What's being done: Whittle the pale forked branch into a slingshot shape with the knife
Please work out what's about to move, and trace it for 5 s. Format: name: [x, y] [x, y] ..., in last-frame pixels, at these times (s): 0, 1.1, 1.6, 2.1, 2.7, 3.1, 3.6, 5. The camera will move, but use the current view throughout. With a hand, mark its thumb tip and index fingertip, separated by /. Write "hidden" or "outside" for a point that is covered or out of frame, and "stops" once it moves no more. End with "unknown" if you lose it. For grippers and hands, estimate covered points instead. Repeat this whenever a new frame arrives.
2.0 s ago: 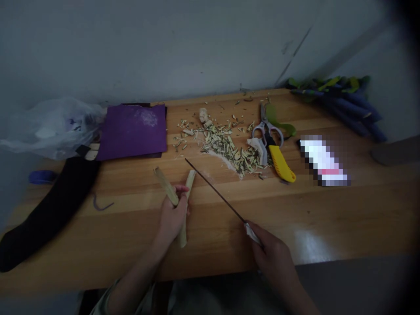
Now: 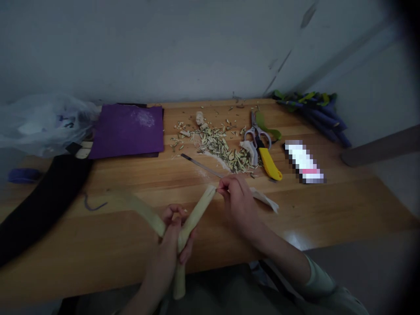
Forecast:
pale forked branch: [179, 241] [156, 229] [205, 198] [200, 216] [198, 219] [198, 219] [202, 209] [190, 226]
left hand: [184, 215]/[184, 218] [161, 213]/[163, 204] [189, 207]/[174, 181] [139, 204]/[181, 175] [158, 208]/[189, 181] [155, 202]/[187, 179] [137, 188]/[171, 187] [196, 212]/[195, 216]
right hand: [221, 188]/[218, 191] [194, 206]/[186, 214] [205, 212]/[195, 206] [202, 231]/[203, 231] [201, 232]/[199, 233] [200, 232]/[194, 229] [201, 223]/[200, 223] [215, 191]/[233, 196]

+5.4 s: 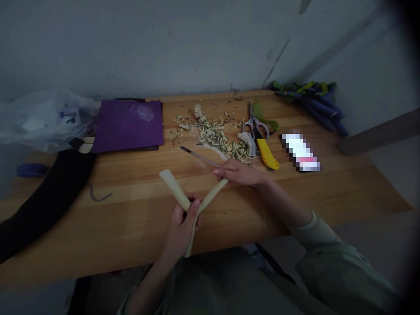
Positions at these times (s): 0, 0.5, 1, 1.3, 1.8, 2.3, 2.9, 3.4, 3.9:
pale forked branch: [194, 213] [184, 205] [179, 195] [180, 191] stops
thin saw blade with white wrapped handle: [217, 166] [232, 174] [229, 169] [227, 185] [227, 185] [243, 167] [230, 166] [232, 171] [233, 171]
left hand: [199, 199]/[197, 202] [192, 196]/[187, 197] [190, 190]/[177, 185] [188, 187]/[171, 179] [187, 201]/[169, 183] [200, 223]/[186, 200] [191, 189]/[205, 173] [192, 191]/[206, 176] [193, 191]/[208, 179]
right hand: [214, 174]/[226, 184] [246, 173]/[251, 174] [257, 200]/[252, 194] [250, 213]/[243, 206] [247, 208]/[245, 207] [268, 191]/[264, 186] [258, 177]/[251, 174] [260, 187]/[253, 182] [262, 186]/[254, 182]

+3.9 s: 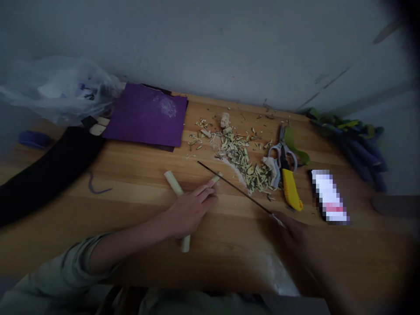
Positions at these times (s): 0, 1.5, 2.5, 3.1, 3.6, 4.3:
pale forked branch: [188, 205] [182, 209] [182, 209] [183, 209] [181, 206] [187, 216]
thin saw blade with white wrapped handle: [246, 195] [237, 218] [239, 214] [250, 234] [231, 205] [253, 191]
left hand: [200, 210]/[220, 201] [211, 201]/[204, 201] [211, 201]/[204, 202] [212, 201]/[204, 202] [212, 200]/[203, 201] [215, 197]/[211, 203]
right hand: [276, 223]/[266, 214] [263, 260]/[252, 245] [265, 254]/[254, 246] [270, 264]/[257, 251] [267, 258]/[255, 247] [269, 214]/[269, 207]

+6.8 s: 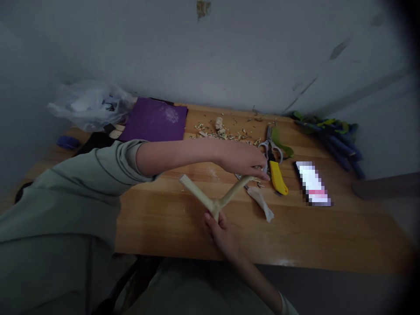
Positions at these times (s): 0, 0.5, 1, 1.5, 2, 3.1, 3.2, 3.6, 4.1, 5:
pale forked branch: [215, 207] [218, 204] [210, 204] [203, 203] [197, 203] [195, 190] [196, 192] [193, 188] [191, 193] [193, 196]
thin saw blade with white wrapped handle: [245, 186] [245, 186] [245, 186] [242, 179] [247, 193] [242, 200] [245, 205] [238, 196] [233, 193] [243, 195]
left hand: [271, 180]/[252, 177] [259, 155]/[248, 154] [179, 218]/[186, 206] [216, 235]/[220, 232] [197, 221]/[191, 204] [198, 197]/[191, 200] [198, 197]/[193, 199] [197, 196]/[189, 200] [198, 203]/[197, 202] [201, 198]/[193, 208]

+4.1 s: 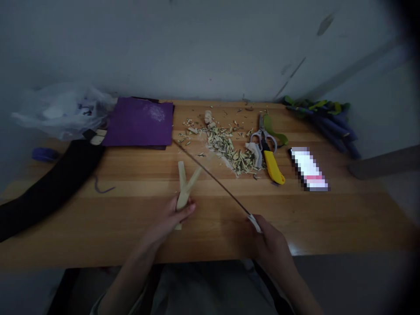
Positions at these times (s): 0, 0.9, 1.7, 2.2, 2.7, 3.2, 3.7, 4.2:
thin saw blade with white wrapped handle: [226, 190] [237, 190] [234, 191] [236, 191] [237, 195] stops
left hand: [192, 204]/[191, 203] [195, 198]/[188, 210] [198, 198]/[189, 212] [193, 192]/[190, 198] [196, 193]/[190, 196] [196, 193]/[190, 195] [193, 189]/[186, 193] [193, 190]/[186, 195]
right hand: [256, 229]/[247, 221] [268, 233]/[257, 222] [254, 226]/[248, 223] [253, 224]/[249, 224] [256, 228]/[250, 227] [258, 234]/[252, 233] [257, 233]/[251, 233] [257, 229]/[252, 229]

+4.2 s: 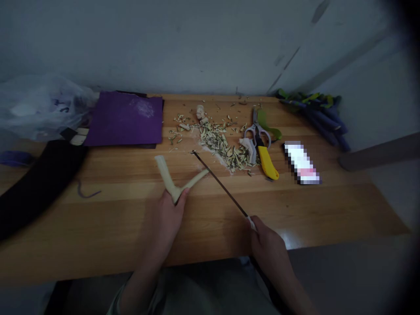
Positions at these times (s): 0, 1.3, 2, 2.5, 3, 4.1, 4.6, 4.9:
pale forked branch: [176, 193] [176, 193] [176, 191] [176, 190] [177, 190] [174, 207] stops
thin saw blade with white wrapped handle: [231, 196] [230, 197] [232, 198] [231, 199] [228, 195] [227, 204] [226, 205] [221, 200]
left hand: [186, 190]/[179, 196] [186, 190]/[179, 195] [186, 188]/[178, 193] [186, 189]/[180, 193] [187, 189]/[180, 195] [183, 209]/[174, 214] [198, 197]/[190, 194] [197, 194]/[191, 194]
right hand: [252, 227]/[247, 226] [252, 228]/[246, 227] [252, 226]/[246, 226] [250, 224]/[244, 224] [249, 225]/[243, 222] [253, 237]/[246, 237] [250, 238]/[244, 237] [242, 232]/[237, 232]

